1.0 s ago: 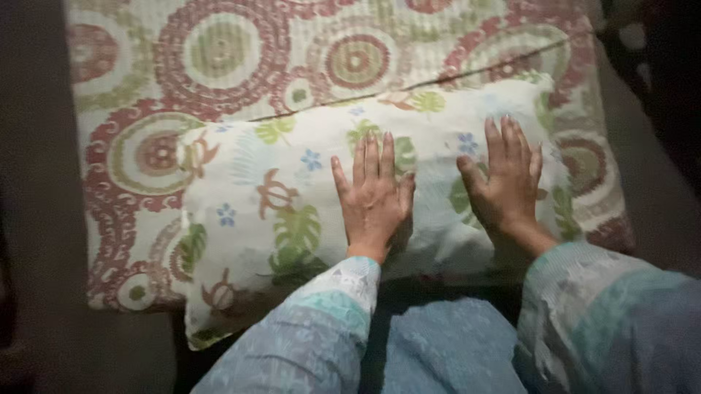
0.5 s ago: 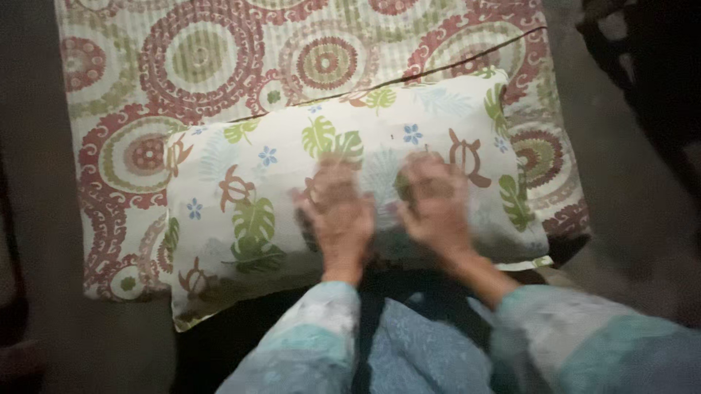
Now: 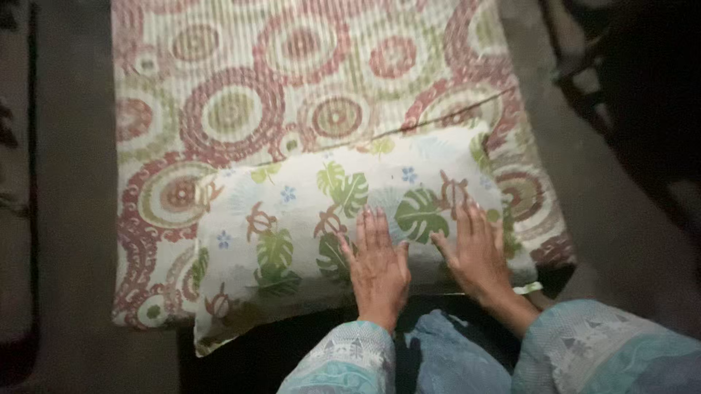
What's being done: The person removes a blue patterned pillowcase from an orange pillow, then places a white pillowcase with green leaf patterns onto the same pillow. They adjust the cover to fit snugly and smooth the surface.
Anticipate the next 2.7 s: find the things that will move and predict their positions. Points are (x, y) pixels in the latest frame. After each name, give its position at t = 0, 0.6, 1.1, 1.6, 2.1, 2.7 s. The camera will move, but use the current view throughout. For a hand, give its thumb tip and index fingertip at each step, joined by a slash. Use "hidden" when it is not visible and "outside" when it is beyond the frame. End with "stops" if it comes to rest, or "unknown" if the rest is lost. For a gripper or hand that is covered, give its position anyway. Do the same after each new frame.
left hand: (404, 241)/(377, 207) (422, 174)/(384, 130) (400, 170)/(353, 123) (378, 168)/(323, 131) (221, 216)/(265, 171) (313, 203)/(268, 166)
right hand: (433, 237)/(459, 200) (427, 191)/(452, 142) (423, 184)/(445, 127) (449, 185)/(487, 137) (686, 210)/(547, 177) (499, 197)/(535, 153)

